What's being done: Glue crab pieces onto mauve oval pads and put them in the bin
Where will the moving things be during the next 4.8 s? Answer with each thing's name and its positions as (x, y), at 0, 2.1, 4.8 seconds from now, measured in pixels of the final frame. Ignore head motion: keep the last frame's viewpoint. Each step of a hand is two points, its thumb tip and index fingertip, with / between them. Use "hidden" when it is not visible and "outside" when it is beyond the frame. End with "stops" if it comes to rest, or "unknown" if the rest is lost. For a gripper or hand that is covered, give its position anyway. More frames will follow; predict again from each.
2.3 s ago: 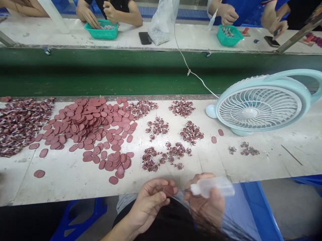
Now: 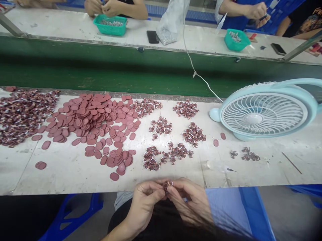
small translucent glue bottle: (216, 165) (216, 165) (205, 190)
mauve oval pad: hidden (154, 183) (168, 187)
left hand: (165, 190)/(163, 194) (154, 182)/(156, 175) (166, 186)/(168, 180)
right hand: (169, 190)/(165, 186) (243, 184)/(216, 177) (198, 189)/(192, 179)

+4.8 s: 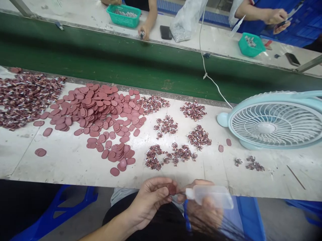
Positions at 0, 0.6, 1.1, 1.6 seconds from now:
small translucent glue bottle: (211, 197) (228, 171) stops
mauve oval pad: (171, 189) (160, 184) (161, 185) (170, 191)
small red-and-white crab piece: (194, 157) (194, 157) (197, 170) (174, 191)
left hand: (169, 188)/(171, 182) (160, 182)/(159, 176) (159, 185)/(159, 179) (168, 198)/(166, 189)
right hand: (203, 195)/(196, 184) (212, 175)/(208, 165) (198, 173)/(196, 168) (174, 199)/(176, 188)

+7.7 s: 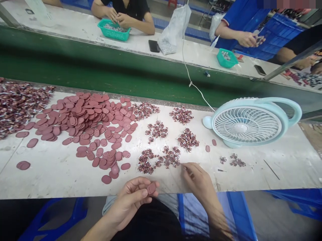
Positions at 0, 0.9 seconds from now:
mauve oval pad: (151, 189) (163, 193)
small red-and-white crab piece: (187, 170) (165, 189)
left hand: (149, 190)/(148, 185) (161, 197)/(158, 200)
right hand: (186, 171)/(182, 166) (165, 197)/(164, 192)

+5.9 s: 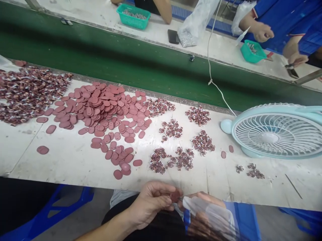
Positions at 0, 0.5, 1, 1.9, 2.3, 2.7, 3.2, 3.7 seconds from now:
mauve oval pad: (175, 196) (176, 197) (175, 194) (161, 187) (166, 190) (171, 195) (172, 199) (173, 199)
small red-and-white crab piece: hidden hidden hidden (188, 174) (190, 181) (181, 201) (176, 198) (176, 197)
left hand: (172, 200)/(173, 191) (174, 198)/(175, 190) (173, 197)/(174, 189) (161, 188)/(161, 183) (164, 192)/(165, 185) (169, 206)/(170, 194) (170, 207)/(168, 204) (171, 206)/(169, 207)

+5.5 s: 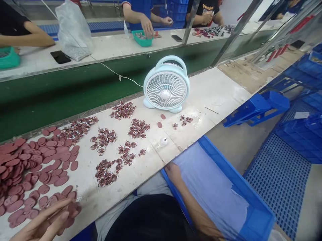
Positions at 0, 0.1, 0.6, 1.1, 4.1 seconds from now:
mauve oval pad: hidden hidden hidden (105, 209) (115, 196)
right hand: (165, 165)/(167, 170) (164, 165)/(167, 170) (164, 164)/(167, 169) (174, 143)/(154, 146) (160, 147)/(154, 142)

